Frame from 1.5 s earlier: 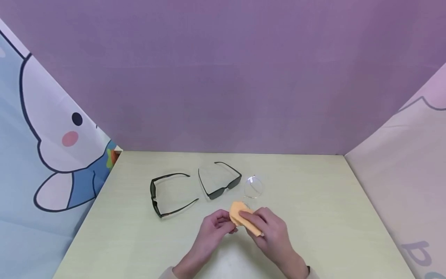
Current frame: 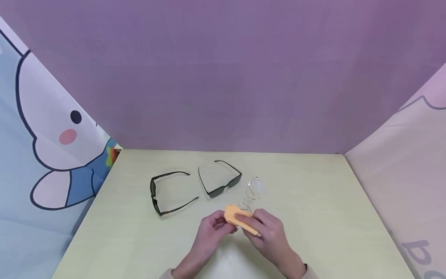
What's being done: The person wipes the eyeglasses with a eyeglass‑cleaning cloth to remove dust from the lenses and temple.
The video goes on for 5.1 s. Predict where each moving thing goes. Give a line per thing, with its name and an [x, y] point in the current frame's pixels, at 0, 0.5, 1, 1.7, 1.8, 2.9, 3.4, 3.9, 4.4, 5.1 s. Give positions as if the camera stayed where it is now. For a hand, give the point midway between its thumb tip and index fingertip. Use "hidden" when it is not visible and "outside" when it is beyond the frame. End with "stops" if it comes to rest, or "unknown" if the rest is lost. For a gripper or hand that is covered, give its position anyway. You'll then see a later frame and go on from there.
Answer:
thin metal-frame clear eyeglasses: [247, 201] [248, 200] [248, 201] [247, 202] [247, 201] [244, 200] [241, 198] [241, 197] stops
orange eyeglass-cleaning cloth: [239, 218] [240, 217] [240, 218] [244, 215] [246, 210] [248, 211] [245, 215] [245, 218] [244, 220] [246, 222]
left hand: [234, 222] [235, 221] [235, 222] [233, 221] [233, 221] [231, 221] [230, 222] [229, 220] [229, 220] [225, 218]
right hand: [240, 220] [242, 220] [242, 220] [246, 218] [247, 215] [249, 216] [247, 220] [249, 222] [247, 224] [246, 228]

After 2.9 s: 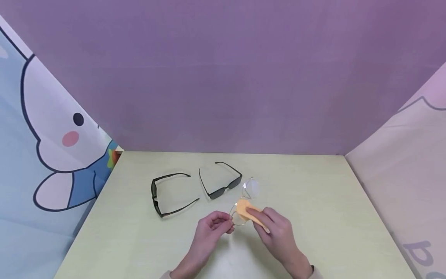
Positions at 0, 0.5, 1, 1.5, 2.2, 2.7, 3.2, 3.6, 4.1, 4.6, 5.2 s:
thin metal-frame clear eyeglasses: [245, 201] [242, 199] [242, 199] [241, 198] [239, 197] [241, 201] [249, 210] [246, 209] [246, 208] [245, 209] [246, 212]
orange eyeglass-cleaning cloth: [249, 212] [245, 216] [245, 219] [245, 221] [246, 223] [266, 209] [269, 202] [261, 204] [259, 203] [255, 208] [256, 205]
left hand: [232, 222] [230, 223] [229, 221] [229, 221] [226, 219] [227, 224] [232, 229] stops
right hand: [249, 217] [248, 220] [249, 222] [248, 225] [246, 228] [266, 210] [270, 205] [263, 207] [260, 206] [256, 209] [257, 208]

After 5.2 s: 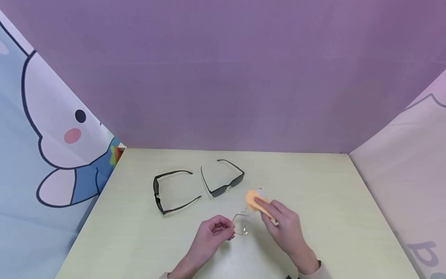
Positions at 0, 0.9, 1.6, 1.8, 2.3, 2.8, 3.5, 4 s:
orange eyeglass-cleaning cloth: [258, 204] [252, 207] [253, 207] [262, 199] [261, 202] [259, 204] [254, 209] [247, 213]
right hand: [259, 206] [256, 210] [255, 210] [262, 203] [261, 204] [260, 207] [255, 214] [247, 215]

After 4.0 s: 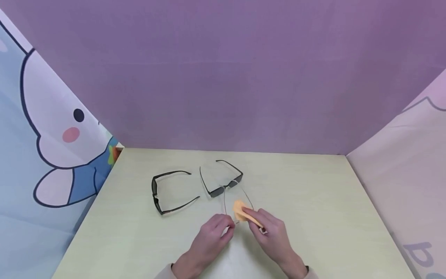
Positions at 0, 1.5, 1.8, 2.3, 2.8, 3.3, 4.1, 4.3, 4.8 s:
thin metal-frame clear eyeglasses: [242, 216] [239, 201] [240, 201] [240, 202] [240, 204] [241, 202] [243, 203] [245, 201] [246, 199]
orange eyeglass-cleaning cloth: [245, 213] [236, 207] [237, 207] [236, 207] [236, 209] [248, 201] [259, 190] [261, 189] [263, 188]
left hand: [231, 227] [230, 221] [230, 221] [230, 221] [230, 223] [228, 219] [228, 223] [229, 220] [227, 203]
right hand: [246, 216] [238, 211] [237, 208] [237, 210] [237, 211] [247, 202] [256, 191] [259, 190] [262, 189]

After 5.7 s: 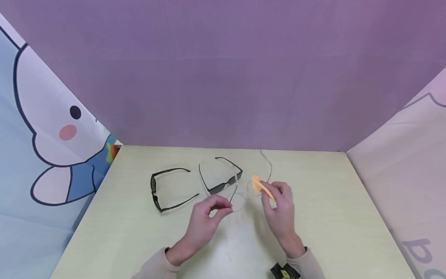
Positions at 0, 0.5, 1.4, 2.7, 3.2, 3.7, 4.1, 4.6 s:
thin metal-frame clear eyeglasses: [246, 195] [242, 196] [242, 198] [241, 202] [238, 201] [245, 216] [244, 210] [242, 209]
orange eyeglass-cleaning cloth: [261, 186] [256, 188] [254, 191] [248, 200] [257, 196] [241, 209] [257, 188] [256, 189]
left hand: [231, 210] [230, 214] [231, 218] [234, 216] [232, 214] [238, 218] stops
right hand: [261, 189] [256, 192] [256, 194] [249, 203] [256, 197] [245, 210] [258, 192] [256, 193]

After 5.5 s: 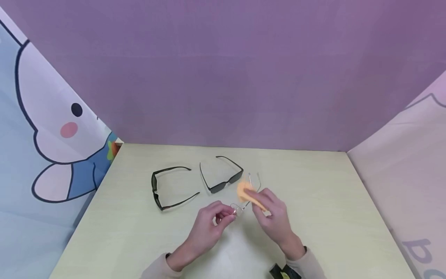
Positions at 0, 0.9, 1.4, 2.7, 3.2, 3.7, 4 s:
orange eyeglass-cleaning cloth: [249, 195] [259, 186] [256, 193] [248, 202] [249, 202] [257, 195] [250, 201]
right hand: [248, 199] [255, 190] [251, 197] [247, 208] [248, 208] [255, 196] [251, 204]

